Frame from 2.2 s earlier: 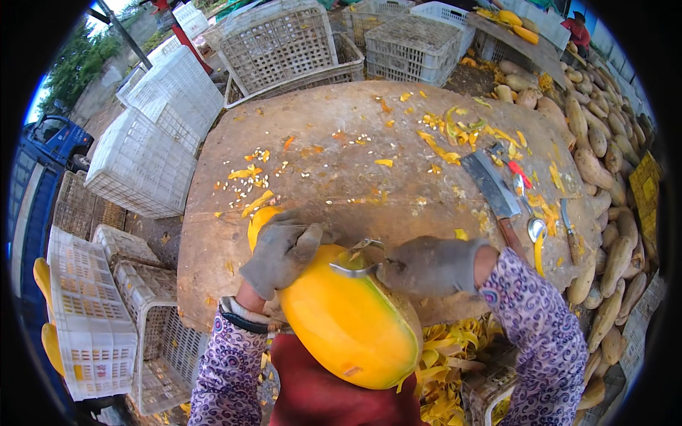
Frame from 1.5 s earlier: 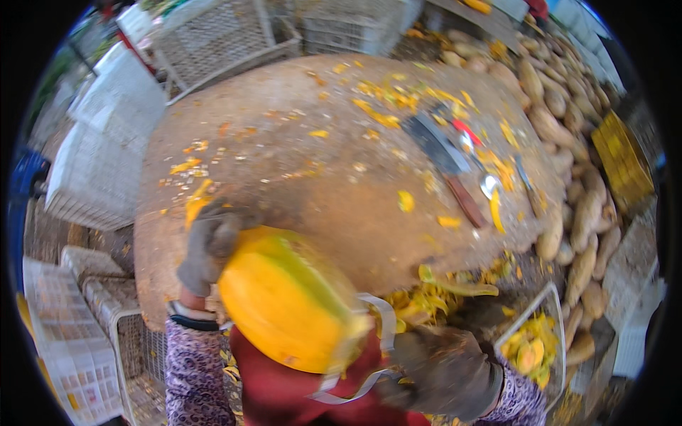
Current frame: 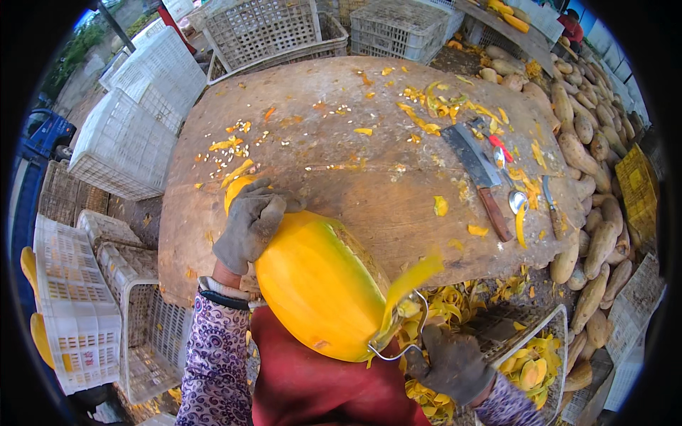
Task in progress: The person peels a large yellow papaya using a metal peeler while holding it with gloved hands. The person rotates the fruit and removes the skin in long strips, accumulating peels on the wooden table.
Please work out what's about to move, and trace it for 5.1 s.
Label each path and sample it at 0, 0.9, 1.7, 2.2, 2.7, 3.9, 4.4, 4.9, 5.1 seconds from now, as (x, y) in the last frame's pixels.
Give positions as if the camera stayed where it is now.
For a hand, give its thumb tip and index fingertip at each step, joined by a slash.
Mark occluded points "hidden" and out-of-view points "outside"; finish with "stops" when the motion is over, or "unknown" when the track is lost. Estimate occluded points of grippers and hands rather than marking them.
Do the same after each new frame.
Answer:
metal peeler: (402, 330) (333, 230) (417, 351) (323, 234) (394, 343) (386, 297) (389, 264) (362, 257) (391, 308)
left hand: (282, 205)/(298, 208) (269, 212)/(291, 211) (268, 214)/(288, 214) (267, 213)/(289, 210) (264, 212)/(285, 213) (269, 214)/(288, 215) (260, 215)/(283, 217) (254, 221)/(280, 221) (254, 220)/(280, 221)
right hand: (412, 351)/(426, 341) (361, 249)/(366, 243) (403, 373)/(416, 361) (345, 252)/(360, 245) (398, 364)/(416, 360) (405, 321)/(420, 309) (405, 287)/(406, 277) (379, 285)/(378, 277) (397, 330)/(405, 328)

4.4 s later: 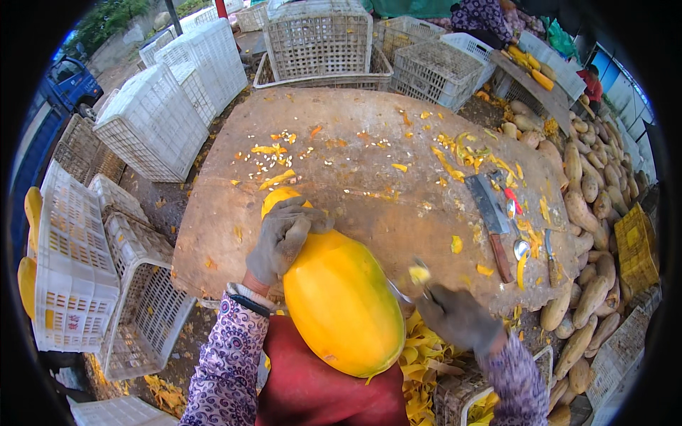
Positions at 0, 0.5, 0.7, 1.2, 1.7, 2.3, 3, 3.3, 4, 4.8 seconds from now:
metal peeler: (410, 288) (385, 279) (404, 328) (411, 388) (360, 254) (438, 351) (395, 324) (425, 348) (386, 306) (440, 341)
left hand: (307, 223)/(323, 230) (301, 227)/(320, 233) (302, 226)/(319, 233) (301, 227)/(318, 232) (302, 227)/(317, 233) (300, 226)/(316, 234) (300, 227)/(319, 232) (297, 226)/(315, 233) (290, 223)/(310, 232) (296, 226)/(312, 233)
right hand: (422, 309)/(422, 302) (398, 306)/(396, 299) (409, 347)/(414, 348) (412, 391)/(413, 375) (384, 266)/(394, 264) (433, 370)/(442, 374) (410, 341)/(430, 341) (418, 368)/(427, 367) (397, 326)/(401, 324) (429, 367)/(432, 362)

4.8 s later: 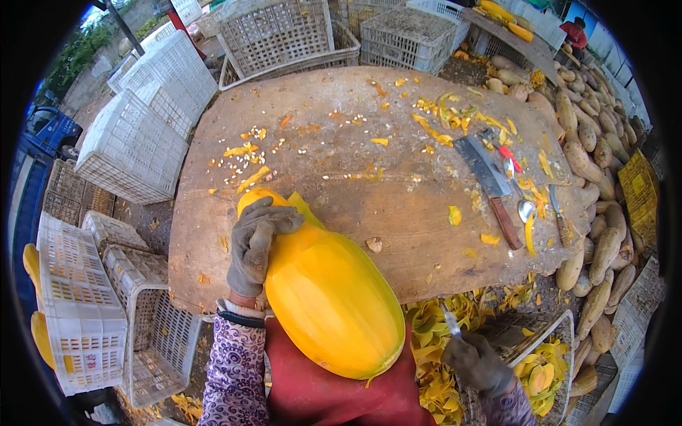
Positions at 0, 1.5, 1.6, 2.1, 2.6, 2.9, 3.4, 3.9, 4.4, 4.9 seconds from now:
metal peeler: (451, 323) (342, 244) (345, 254) (418, 359) (408, 308) (400, 270) (410, 327) (433, 337) (414, 350) (395, 350)
left hand: (270, 227)/(292, 230) (269, 227)/(291, 229) (269, 226)/(293, 229) (276, 225)/(298, 226) (290, 225)/(301, 222) (289, 221)/(304, 222) (294, 216)/(305, 217) (289, 213)/(301, 218) (277, 218)/(299, 219) (281, 204)/(300, 214)
right hand: (442, 352)/(445, 345) (371, 266)/(374, 253) (365, 272)/(389, 268) (413, 371)/(425, 360) (452, 362)/(445, 365) (419, 296)/(429, 292) (424, 348)/(445, 348) (429, 363)/(441, 361) (415, 368)/(430, 359) (403, 368)/(417, 361)

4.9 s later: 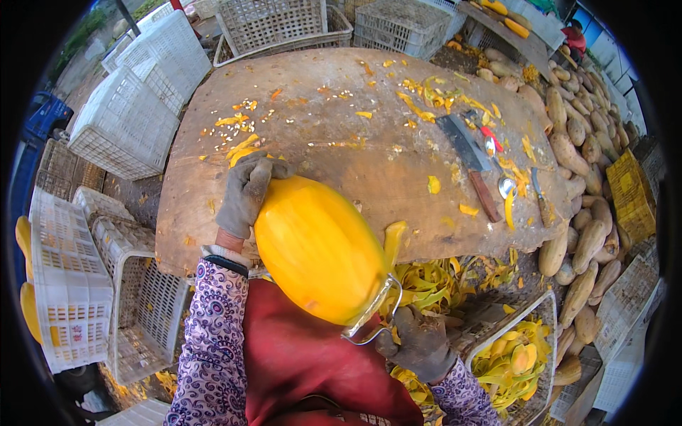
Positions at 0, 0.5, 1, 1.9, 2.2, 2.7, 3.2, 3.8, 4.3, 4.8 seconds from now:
large yellow papaya: (317, 243) (326, 240) (324, 235) (316, 238) (310, 250) (317, 255) (311, 261) (309, 263) stops
metal peeler: (374, 312) (391, 314) (390, 278) (398, 288) (382, 294) (378, 342) (376, 314) (367, 322) (380, 306) (410, 324)
left hand: (267, 162)/(285, 176) (288, 155)/(288, 162) (285, 148)/(291, 161) (272, 145)/(286, 164) (265, 155)/(279, 170) (260, 186)/(272, 184) (243, 194)/(260, 195) (248, 199)/(254, 192) (239, 193)/(256, 194) (239, 201)/(252, 196)
right hand: (382, 332)/(396, 325) (390, 324)/(396, 319) (398, 304)/(410, 296) (393, 318)/(395, 313) (384, 319)/(390, 319) (381, 361)/(385, 358) (381, 336)/(394, 336) (375, 345)/(393, 340) (390, 333)/(400, 307) (394, 343)/(397, 333)

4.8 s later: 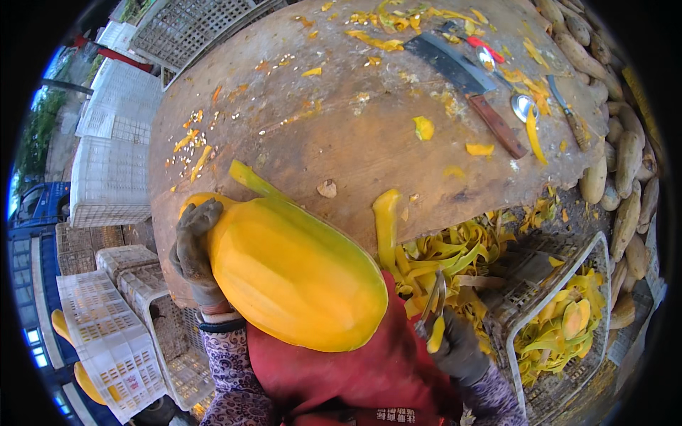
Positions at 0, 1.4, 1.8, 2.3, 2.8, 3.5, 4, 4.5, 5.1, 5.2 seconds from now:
large yellow papaya: (292, 271) (293, 272) (293, 268) (294, 270) (294, 272) (293, 267) (290, 265) (295, 262) (331, 223) (328, 229)
metal peeler: (433, 308) (277, 201) (343, 233) (426, 322) (267, 213) (426, 304) (374, 260) (407, 246) (454, 251) (446, 259)
left hand: (194, 235)/(214, 218) (188, 238)/(221, 219) (191, 238)/(222, 221) (194, 240)/(223, 222) (186, 239)/(220, 218) (191, 238)/(217, 223) (177, 201)/(192, 190) (185, 191)/(208, 182) (236, 126)/(251, 119) (254, 136)/(261, 122)
right hand: (415, 336)/(420, 320) (289, 205)/(323, 205) (366, 251)/(391, 250) (418, 350)/(423, 341) (283, 224)/(318, 215) (418, 329)/(427, 326) (380, 279)/(372, 282) (393, 271)/(380, 279) (424, 286)/(429, 242) (412, 297)/(425, 247)

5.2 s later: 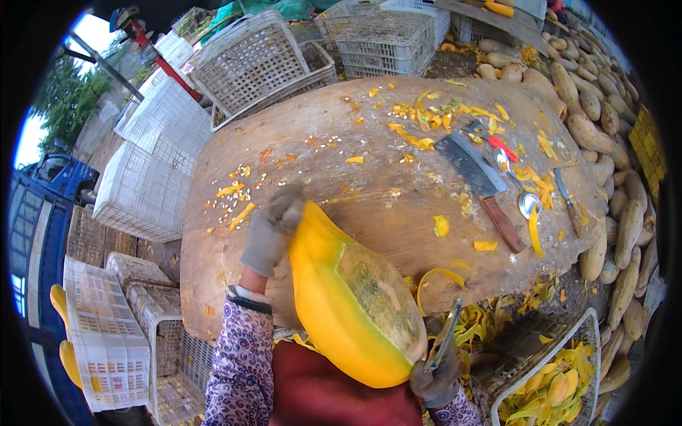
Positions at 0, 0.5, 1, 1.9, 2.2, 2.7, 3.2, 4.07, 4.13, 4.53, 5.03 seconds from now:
metal peeler: (444, 335) (427, 325) (422, 318) (417, 317) (389, 286) (372, 246) (361, 251) (432, 363) (433, 363) (451, 372) (351, 264)
left hand: (300, 209)/(306, 197) (333, 225)/(343, 231) (334, 218)/(345, 223) (333, 216)/(342, 223) (333, 223)/(345, 228) (318, 228)/(334, 235) (325, 228)/(338, 231) (340, 230)/(348, 231) (340, 230)/(348, 231) (332, 224)/(344, 229) (335, 221)/(346, 230)
right hand: (412, 363)/(428, 325) (418, 354)/(432, 321) (414, 347)/(433, 326) (418, 345)/(431, 330) (405, 310)/(417, 297) (393, 264)/(388, 258) (392, 277)/(382, 261) (439, 373)/(455, 371) (434, 379)/(447, 373) (439, 391)/(449, 382) (373, 284)/(402, 275)

